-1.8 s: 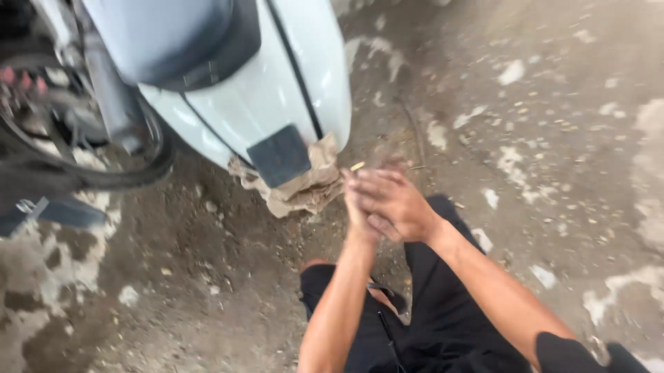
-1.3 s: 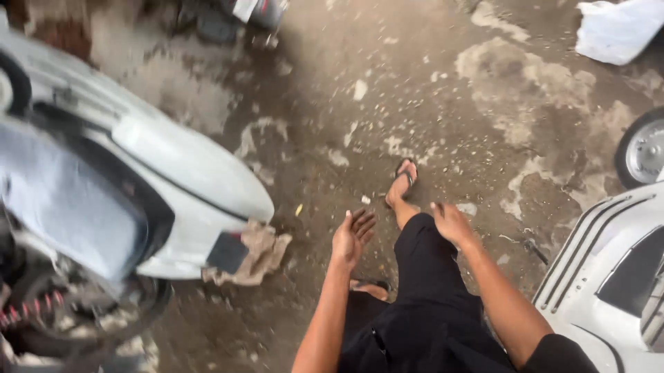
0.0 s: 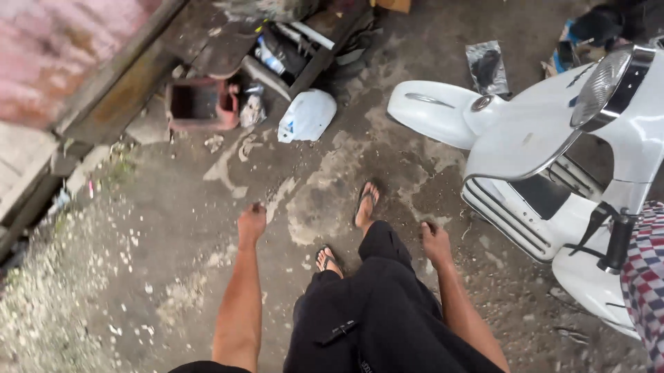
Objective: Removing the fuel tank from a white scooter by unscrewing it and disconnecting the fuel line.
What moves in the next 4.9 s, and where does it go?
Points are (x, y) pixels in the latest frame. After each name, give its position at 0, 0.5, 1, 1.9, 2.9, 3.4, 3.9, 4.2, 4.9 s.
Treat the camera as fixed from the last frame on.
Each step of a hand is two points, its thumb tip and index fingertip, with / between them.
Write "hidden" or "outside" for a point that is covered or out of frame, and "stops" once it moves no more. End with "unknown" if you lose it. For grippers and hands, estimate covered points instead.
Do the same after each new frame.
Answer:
left hand: (261, 209)/(260, 209) (311, 131)/(307, 136) (334, 22)/(325, 32) outside outside outside outside outside (639, 189)/(625, 185)
right hand: (424, 222)/(423, 223) (428, 111)/(428, 117) outside/(460, 4) outside outside outside outside outside (627, 192)/(616, 198)

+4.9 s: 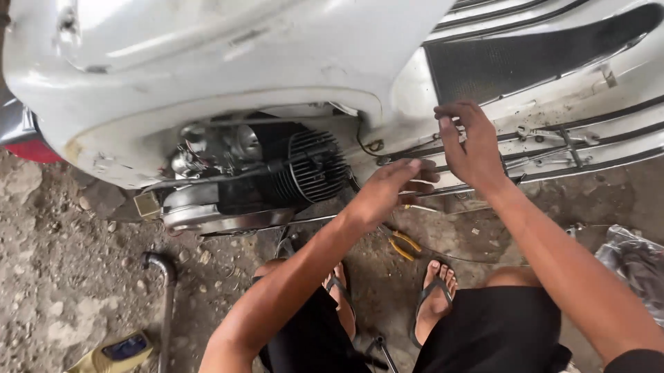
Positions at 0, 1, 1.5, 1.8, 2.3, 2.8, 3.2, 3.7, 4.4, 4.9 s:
left hand: (418, 160)/(432, 164) (415, 190)/(415, 182) (417, 187)/(417, 180) (412, 183)/(412, 176) (416, 184)/(417, 180) (416, 183)/(418, 178) (416, 181)/(418, 177) (415, 175)/(419, 174) (431, 153)/(439, 153) (434, 86)/(446, 82)
right hand: (444, 116)/(434, 107) (416, 47)/(420, 12) (407, 56)/(408, 37) (407, 58)/(402, 40) (394, 60)/(404, 37) (398, 54)/(402, 42) (401, 52)/(402, 43) (399, 55)/(399, 48) (409, 47)/(416, 41) (408, 66)/(412, 58)

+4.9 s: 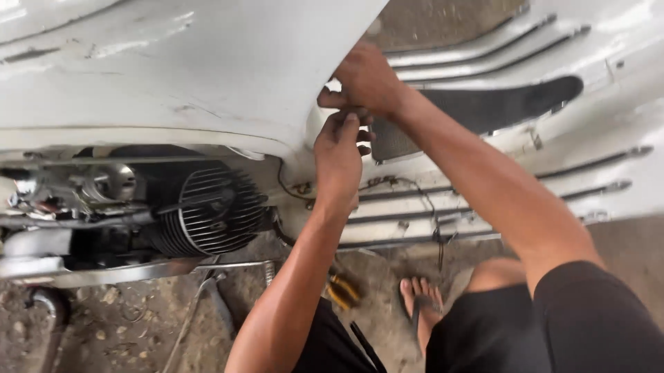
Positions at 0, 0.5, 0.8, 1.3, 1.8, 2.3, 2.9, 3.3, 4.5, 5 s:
small round black fuel tap grommet: hidden (343, 89) (337, 86) (335, 64) hidden hidden hidden hidden (398, 97) (411, 116)
left hand: (350, 117)/(364, 115) (336, 116)/(343, 98) (330, 94)/(325, 77) (320, 82)/(322, 72) (325, 77)/(324, 64) (324, 75)/(321, 64) (325, 72)/(323, 61) (325, 73)/(324, 69) (404, 98)/(403, 91) (398, 116)/(398, 105)
right hand: (330, 93)/(333, 85) (338, 89)/(324, 73) (326, 92)/(328, 76) (323, 77)/(334, 88) (332, 75)/(325, 81) (329, 77)/(314, 78) (330, 64)/(320, 65) (329, 56)/(335, 68) (408, 86)/(403, 85) (413, 114)/(413, 106)

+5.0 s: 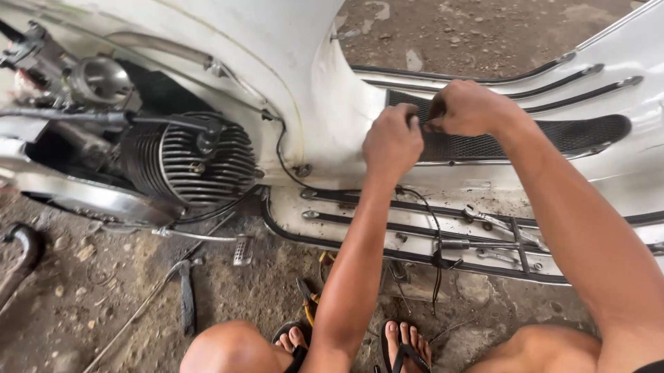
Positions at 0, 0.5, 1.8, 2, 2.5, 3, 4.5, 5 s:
left hand: (412, 120)/(415, 111) (397, 103)/(422, 119) (342, 270)/(367, 273) unknown
right hand: (429, 125)/(431, 120) (403, 74)/(411, 79) outside/(206, 74) unknown

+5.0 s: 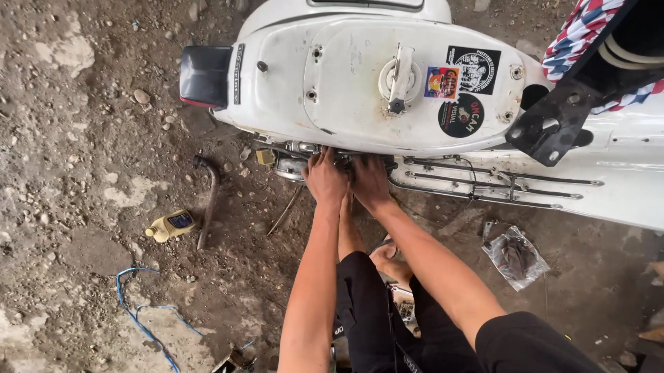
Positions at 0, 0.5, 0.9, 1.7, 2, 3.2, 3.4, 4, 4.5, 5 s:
left hand: (344, 162)/(334, 147) (341, 164)/(334, 146) (339, 163)/(333, 149) (337, 166)/(338, 156) (339, 167)/(339, 159) (338, 167)/(332, 145) (337, 173)/(321, 158) (353, 168)/(348, 168) (358, 163)/(350, 162) (367, 155)/(365, 151)
right hand: (351, 169)/(351, 157) (355, 173)/(351, 157) (347, 175)/(356, 167) (349, 159)/(358, 162) (349, 164)/(356, 171) (353, 175)/(367, 152) (361, 166)/(370, 153) (361, 189)/(360, 166) (397, 183)/(401, 178) (392, 150)/(397, 150)

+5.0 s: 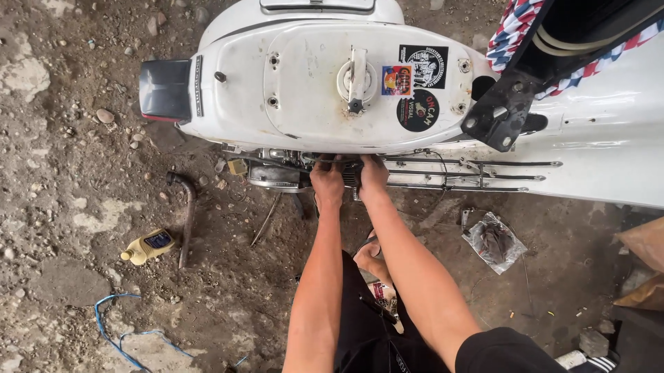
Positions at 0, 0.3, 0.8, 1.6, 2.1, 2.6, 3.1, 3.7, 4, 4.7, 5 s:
white fuel tank with stickers: (367, 85) (367, 85) (367, 85) (367, 85) (368, 76) (369, 79) (366, 79) (370, 69) (372, 76) (364, 76) (366, 76)
left hand: (336, 156)/(334, 151) (340, 167)/(338, 153) (351, 159)/(350, 157) (372, 131)/(371, 53) (349, 113)/(384, 46) (347, 107)/(367, 50) (344, 112)/(363, 52) (353, 113)/(368, 38) (356, 120)/(375, 49) (336, 118)/(377, 58) (342, 116)/(377, 57)
right hand: (360, 149)/(366, 148) (360, 151)/(366, 147) (369, 155)/(373, 150) (366, 153)/(368, 154) (363, 152)/(370, 153) (365, 152)/(370, 154) (369, 147)/(372, 149) (379, 145)/(383, 148) (403, 158)/(403, 160) (443, 116)/(436, 111) (433, 114)/(430, 109)

